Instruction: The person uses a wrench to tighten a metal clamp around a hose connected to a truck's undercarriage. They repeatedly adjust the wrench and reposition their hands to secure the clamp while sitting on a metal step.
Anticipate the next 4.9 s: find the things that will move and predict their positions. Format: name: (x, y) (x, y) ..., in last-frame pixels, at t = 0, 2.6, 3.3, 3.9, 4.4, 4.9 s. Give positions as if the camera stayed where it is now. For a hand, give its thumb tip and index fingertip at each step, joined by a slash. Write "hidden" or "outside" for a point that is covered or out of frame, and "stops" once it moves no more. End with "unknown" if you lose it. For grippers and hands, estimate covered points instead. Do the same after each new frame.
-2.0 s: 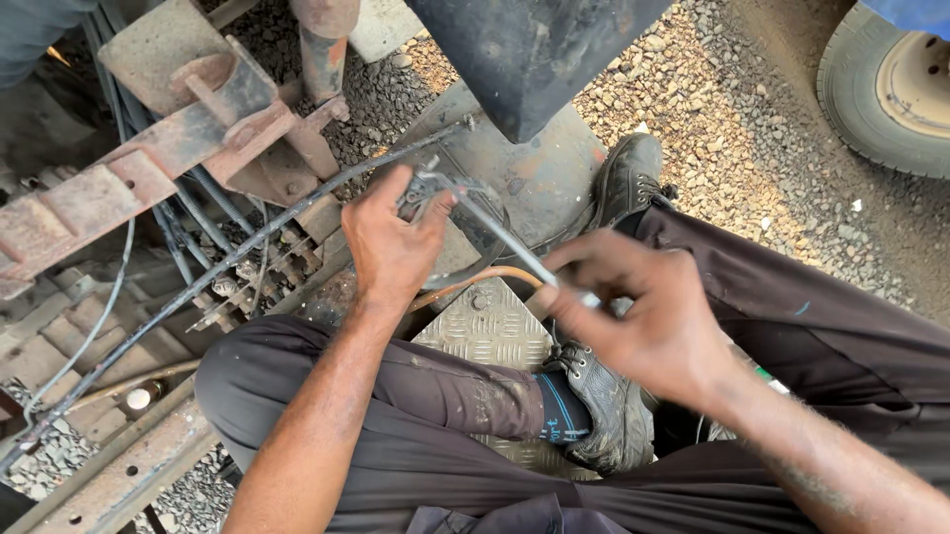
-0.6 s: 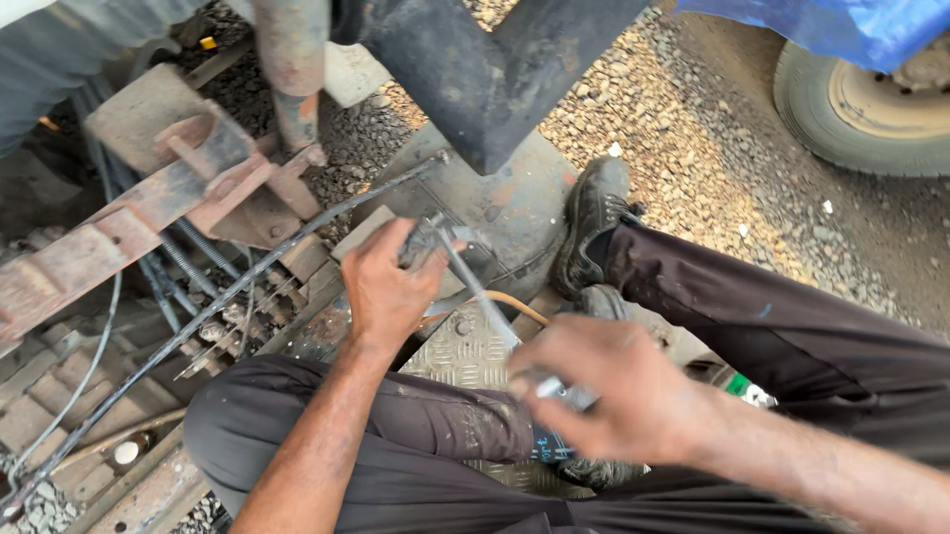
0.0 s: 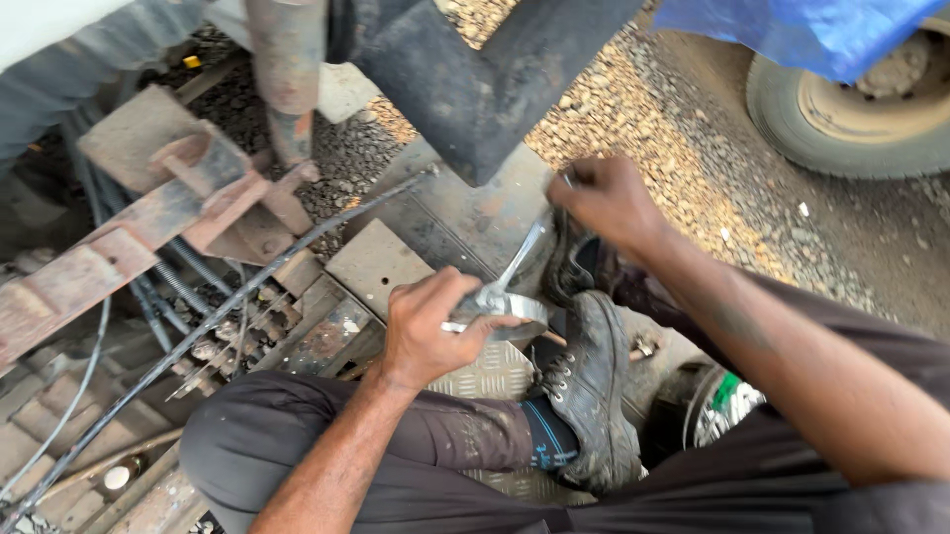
silver ring wrench: (530, 242) (499, 265) (553, 231) (505, 281) (583, 215) (508, 240)
metal hose clamp: (494, 314) (422, 238) (535, 344) (468, 257) (590, 341) (437, 259)
left hand: (512, 315)/(477, 288) (443, 245)/(418, 231) (550, 342)/(512, 308) (473, 240)/(443, 240) (604, 337)/(564, 296) (434, 212)/(395, 223)
right hand: (553, 184)/(559, 195) (532, 303)/(532, 287) (550, 154)/(553, 153) (561, 338)/(526, 315) (563, 121)/(564, 128) (584, 272)/(558, 245)

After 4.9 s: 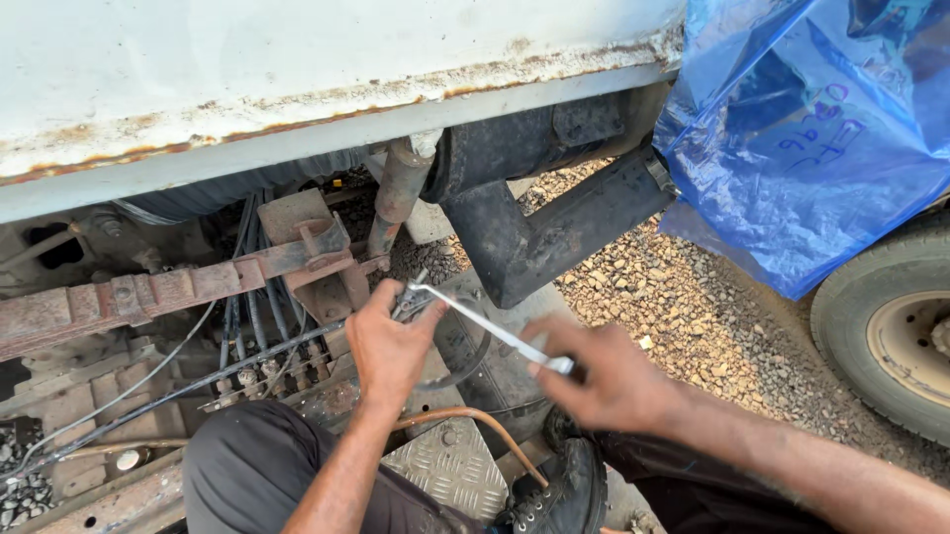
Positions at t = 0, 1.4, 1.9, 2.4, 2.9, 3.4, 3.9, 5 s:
silver ring wrench: (490, 326) (583, 385) (568, 475) (512, 394) (504, 389) (484, 368) (539, 384) (662, 403)
metal hose clamp: (442, 335) (537, 485) outside outside (475, 530) (470, 509) (469, 396) (570, 447)
left hand: (451, 300)/(423, 301) (545, 482)/(520, 436) outside/(476, 527) outside/(453, 486) (484, 510)/(447, 463) (466, 463)/(448, 446) (487, 363)/(455, 356) (592, 456)/(558, 418)
right hand: (538, 366)/(524, 342) (623, 373)/(628, 332) (639, 440)/(648, 377) (564, 351)/(563, 311) (563, 354)/(568, 314) (554, 338)/(563, 306) (580, 438)/(587, 413) (690, 374)/(668, 390)

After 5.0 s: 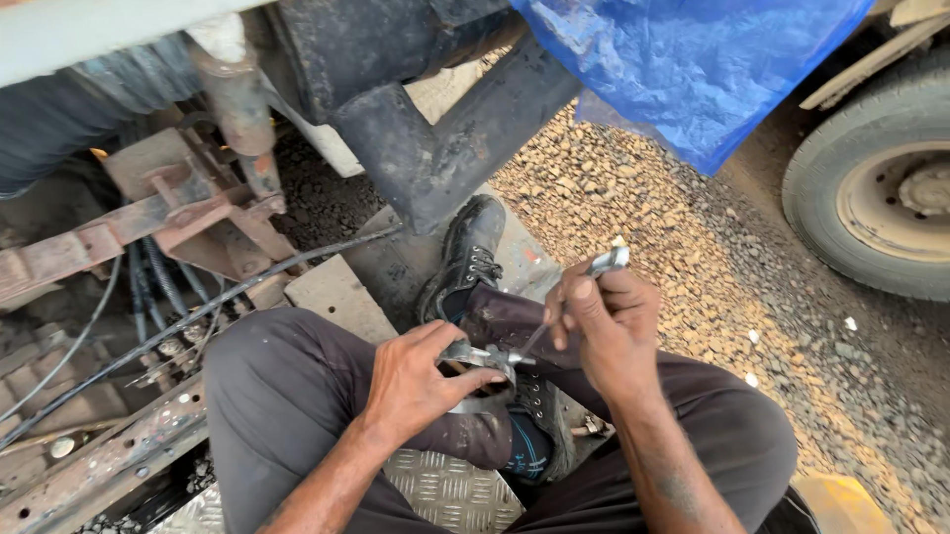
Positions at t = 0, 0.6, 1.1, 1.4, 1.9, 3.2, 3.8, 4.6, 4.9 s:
silver ring wrench: (552, 317) (518, 313) (513, 283) (463, 315) (454, 316) (463, 311) (451, 378) (473, 317) (441, 349)
metal hose clamp: (475, 374) (438, 352) (424, 348) (401, 349) (404, 331) (408, 328) (418, 329) (421, 324) (400, 309)
left hand: (498, 379)/(462, 346) (457, 360)/(435, 311) (453, 368)/(426, 325) (415, 344)/(390, 317) (391, 299)/(380, 291) (399, 302)/(389, 288) (447, 337)/(414, 313) (414, 308)/(400, 293) (407, 296)/(384, 290)
right hand: (578, 282)/(561, 302) (569, 276)/(549, 292) (544, 234)/(528, 257) (494, 289)/(494, 294) (497, 335)/(495, 355) (515, 335)/(510, 342) (441, 417)/(448, 410) (522, 331)/(521, 346) (463, 416)/(480, 398)

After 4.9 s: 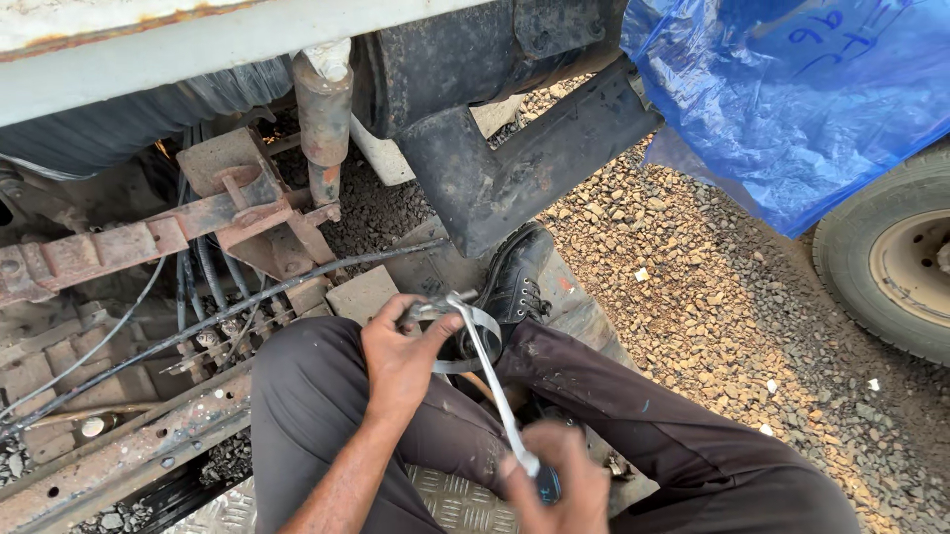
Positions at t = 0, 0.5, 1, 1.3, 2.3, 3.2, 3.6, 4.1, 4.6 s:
silver ring wrench: (491, 380) (580, 324) (522, 342) (498, 359) (542, 348) (567, 343) (540, 345) (492, 390) (590, 347)
metal hose clamp: (453, 334) (497, 387) (470, 352) (457, 340) (485, 365) (488, 367) (481, 360) (450, 331) (496, 392)
left hand: (462, 322)/(438, 312) (517, 411)/(492, 368) (468, 327)/(454, 312) (462, 318)/(442, 311) (498, 369)/(474, 341) (514, 389)/(486, 357) (491, 362)/(471, 335) (473, 327)/(442, 316) (516, 418)/(494, 377)
right hand: (510, 453)/(529, 436) (617, 268)/(615, 263) (576, 373)/(569, 382) (539, 417)/(538, 416) (577, 340)/(579, 347) (579, 319)/(588, 307) (579, 339)/(574, 345) (492, 463)/(501, 448) (627, 293)/(642, 280)

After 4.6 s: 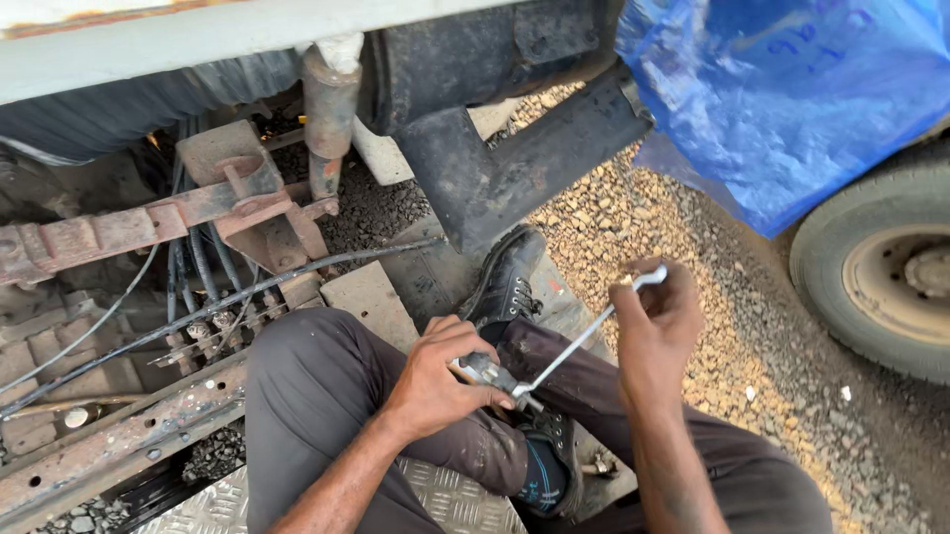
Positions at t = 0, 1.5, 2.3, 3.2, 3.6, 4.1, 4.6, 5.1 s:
silver ring wrench: (582, 337) (571, 357) (507, 390) (516, 355) (508, 401) (554, 350) (491, 373) (571, 325)
metal hose clamp: (491, 380) (496, 385) (465, 337) (470, 344) (467, 343) (480, 378) (444, 326) (495, 390)
left hand: (509, 404)/(489, 365) (512, 404)/(490, 363) (492, 348)/(463, 325) (470, 325)/(456, 314) (495, 352)/(467, 329) (500, 395)/(478, 357) (466, 323)/(439, 312) (506, 408)/(491, 370)
right hand: (618, 285)/(632, 273) (600, 316)/(593, 316) (504, 443)/(507, 421) (560, 392)/(553, 398) (502, 452)/(504, 448) (592, 308)/(585, 307) (507, 436)/(516, 414) (603, 257)/(602, 273)

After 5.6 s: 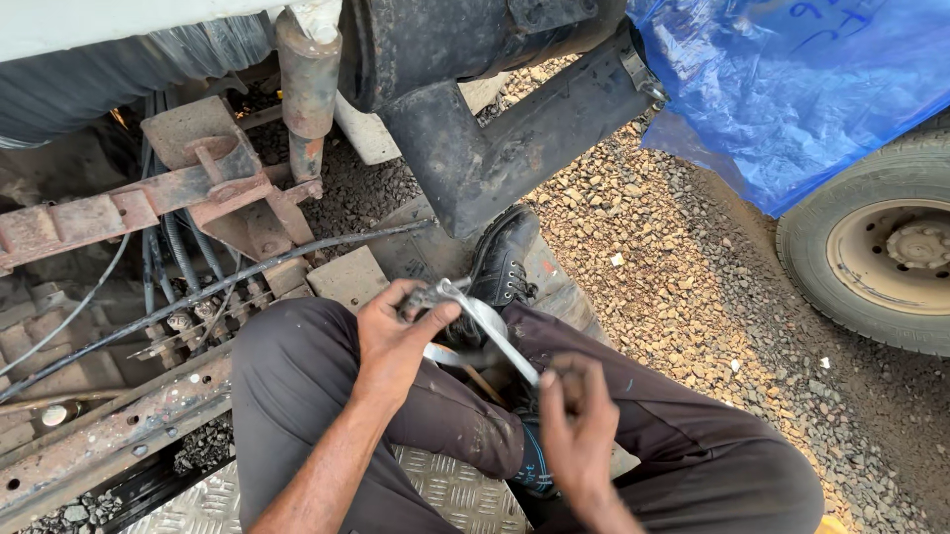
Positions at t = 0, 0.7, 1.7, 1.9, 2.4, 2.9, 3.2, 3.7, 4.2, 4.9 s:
silver ring wrench: (505, 344) (547, 301) (573, 300) (533, 301) (543, 400) (596, 349) (540, 342) (611, 420) (566, 357) (615, 376)
metal hose clamp: (453, 326) (489, 365) (503, 382) (497, 327) (478, 309) (544, 421) (516, 367) (501, 366) (538, 413) (514, 377)
left hand: (459, 309)/(442, 297) (487, 370)/(475, 335) (502, 391)/(492, 353) (488, 325)/(471, 302) (500, 318)/(469, 295) (563, 447)/(533, 399) (535, 350)/(501, 311) (530, 374)/(509, 350) (556, 411)/(541, 369) (537, 379)/(522, 357)
right hand: (547, 380)/(552, 374) (589, 249)/(585, 263) (608, 222)/(607, 249) (593, 280)/(585, 295) (542, 454)/(547, 446) (646, 261)/(632, 274) (593, 363)/(582, 355) (628, 458)/(630, 449) (615, 318)/(607, 336) (639, 370)/(649, 358)

